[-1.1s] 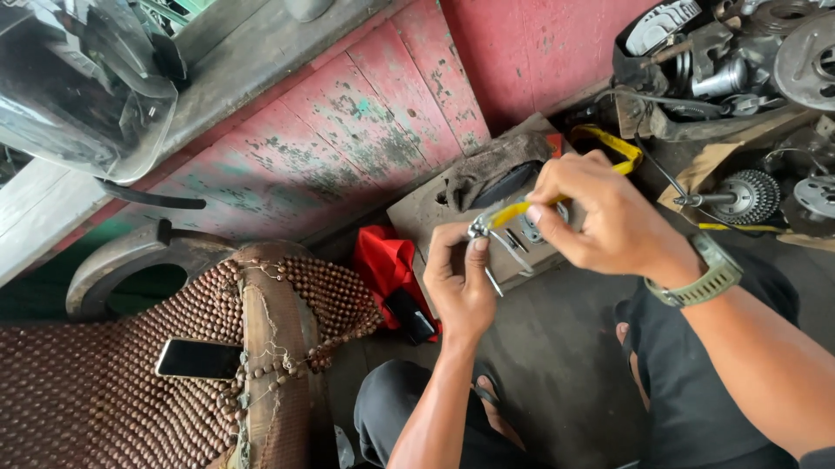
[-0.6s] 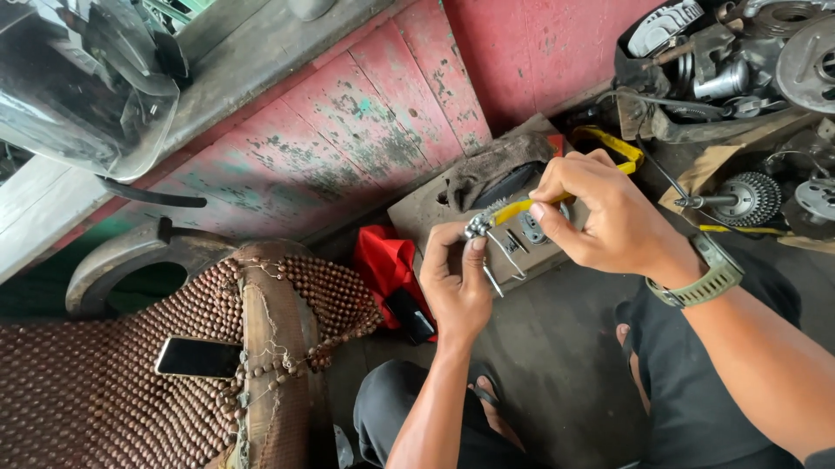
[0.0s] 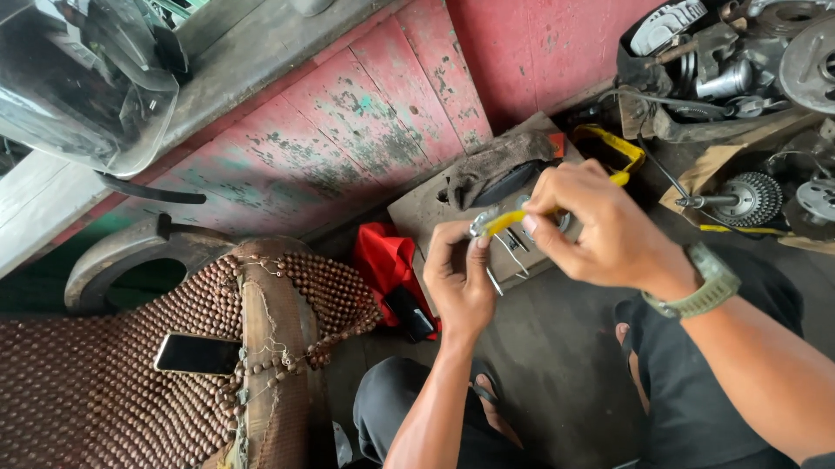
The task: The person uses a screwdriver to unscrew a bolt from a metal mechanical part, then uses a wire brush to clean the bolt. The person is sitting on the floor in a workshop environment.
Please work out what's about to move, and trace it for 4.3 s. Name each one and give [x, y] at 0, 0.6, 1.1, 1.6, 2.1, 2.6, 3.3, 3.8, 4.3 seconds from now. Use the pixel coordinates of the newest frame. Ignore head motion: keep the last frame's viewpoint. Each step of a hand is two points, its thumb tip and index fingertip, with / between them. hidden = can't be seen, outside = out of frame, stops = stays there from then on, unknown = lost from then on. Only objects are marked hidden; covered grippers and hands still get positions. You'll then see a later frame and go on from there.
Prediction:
yellow-handled wire brush: [543, 207] [556, 197] [555, 199] [545, 212] [554, 203] [557, 198] [561, 196] [546, 213] [548, 213]
right hand: [528, 215]/[535, 225] [541, 207]/[546, 211] [539, 206]/[545, 215] [531, 219]/[539, 230] [538, 209]/[542, 224] [543, 206]/[548, 216] [546, 203]/[549, 212] [531, 219]/[537, 232] [534, 220]/[539, 229]

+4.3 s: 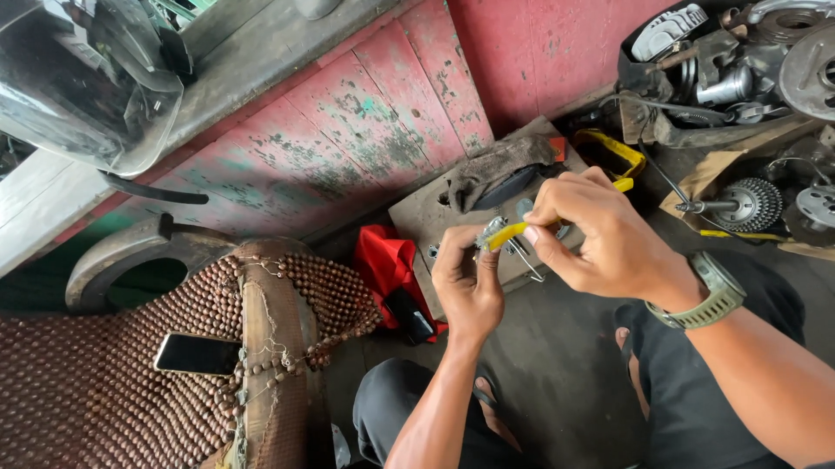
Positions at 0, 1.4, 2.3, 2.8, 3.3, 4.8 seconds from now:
right hand: [533, 224]/[538, 234] [543, 213]/[546, 222] [543, 212]/[548, 220] [543, 216]/[546, 224] [537, 222]/[542, 229] [542, 216]/[544, 222]

